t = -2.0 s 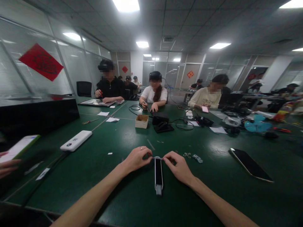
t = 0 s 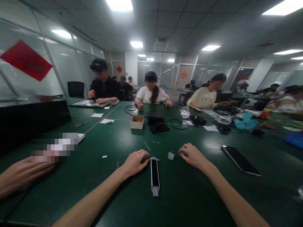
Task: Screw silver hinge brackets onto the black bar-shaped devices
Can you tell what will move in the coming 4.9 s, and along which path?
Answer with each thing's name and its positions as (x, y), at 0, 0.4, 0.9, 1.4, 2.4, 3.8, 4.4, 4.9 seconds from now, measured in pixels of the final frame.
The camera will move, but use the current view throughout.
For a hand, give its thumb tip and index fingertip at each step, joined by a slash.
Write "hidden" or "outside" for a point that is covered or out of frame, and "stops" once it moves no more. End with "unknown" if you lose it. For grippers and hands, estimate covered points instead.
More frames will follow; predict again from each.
left hand: (147, 160)/(149, 158) (147, 161)/(149, 158) (148, 162)/(149, 158) (148, 162)/(149, 158) (149, 162)/(150, 158) (156, 165)/(157, 162) (146, 157)/(147, 157) (146, 161)/(148, 160)
right hand: (181, 153)/(179, 154) (180, 153)/(179, 154) (178, 156)/(181, 158) (181, 157)/(181, 157) (179, 156)/(180, 157) (157, 164)/(157, 162) (162, 158)/(161, 158) (161, 161)/(159, 161)

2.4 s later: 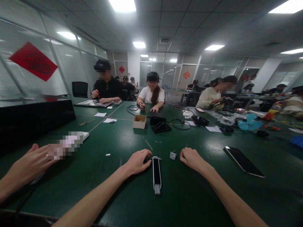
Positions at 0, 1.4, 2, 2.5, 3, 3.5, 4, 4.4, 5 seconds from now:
left hand: (151, 161)/(152, 157) (158, 164)/(159, 161) (148, 156)/(149, 155) (149, 160)/(150, 159) stops
right hand: (181, 155)/(182, 157) (159, 162)/(159, 160) (165, 157)/(163, 157) (163, 160)/(161, 160) (163, 159)/(161, 160) (186, 148)/(184, 147) (188, 155)/(187, 156) (188, 155)/(188, 156) (185, 155)/(188, 159)

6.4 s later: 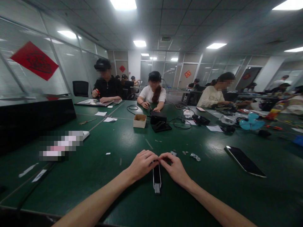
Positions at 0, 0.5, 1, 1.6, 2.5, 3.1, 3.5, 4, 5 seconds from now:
left hand: (158, 162)/(159, 160) (156, 160)/(157, 159) (145, 159)/(147, 157) (149, 159)/(151, 158) (150, 159)/(151, 157) (149, 160)/(151, 156) (149, 160)/(151, 156) (149, 160)/(151, 155) (159, 164)/(159, 162)
right hand: (160, 160)/(158, 160) (158, 161)/(158, 158) (165, 159)/(163, 158) (163, 159)/(161, 159) (187, 151)/(185, 150) (186, 151)/(185, 152) (185, 152)/(185, 153) (185, 150)/(186, 152) (159, 159)/(158, 164)

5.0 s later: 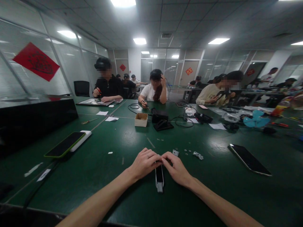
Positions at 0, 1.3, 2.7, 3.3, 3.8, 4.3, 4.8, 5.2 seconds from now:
left hand: (161, 162)/(161, 161) (149, 158)/(151, 157) (152, 157)/(155, 156) (153, 158)/(155, 156) (152, 158)/(155, 153) (152, 158)/(156, 152) (161, 165)/(160, 162) (160, 163)/(159, 162)
right hand: (162, 158)/(161, 163) (166, 158)/(164, 158) (166, 158)/(164, 159) (169, 155)/(167, 155) (189, 149)/(188, 151) (183, 150)/(183, 152) (161, 162)/(160, 165) (161, 160)/(161, 164)

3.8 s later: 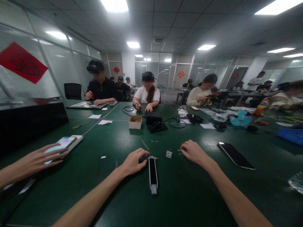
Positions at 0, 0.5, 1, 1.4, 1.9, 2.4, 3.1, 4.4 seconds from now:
silver hinge bracket: (169, 154) (169, 154) (169, 154) (169, 154) hidden hidden hidden (152, 160)
left hand: (146, 161)/(149, 155) (146, 160)/(150, 154) (155, 167)/(154, 164) (154, 165)/(153, 164) (144, 158)/(146, 157) (145, 161)/(145, 160) (147, 160)/(148, 159) (152, 160)/(153, 156)
right hand: (182, 149)/(181, 151) (176, 151)/(176, 153) (154, 164)/(154, 167) (154, 162)/(155, 166) (159, 159)/(157, 159) (160, 160)/(158, 160) (162, 156)/(160, 155) (156, 166)/(151, 165)

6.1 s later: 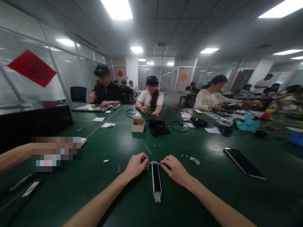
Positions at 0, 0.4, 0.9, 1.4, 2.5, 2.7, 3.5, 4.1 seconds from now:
silver hinge bracket: (195, 161) (195, 161) (192, 158) (168, 162) (162, 165) (162, 165) (163, 167) (163, 167)
right hand: (162, 164)/(159, 165) (167, 161)/(164, 157) (195, 159)/(194, 160) (166, 162)/(166, 162) (160, 166)/(158, 164) (160, 166)/(159, 165) (162, 166)/(160, 166) (175, 156)/(171, 154)

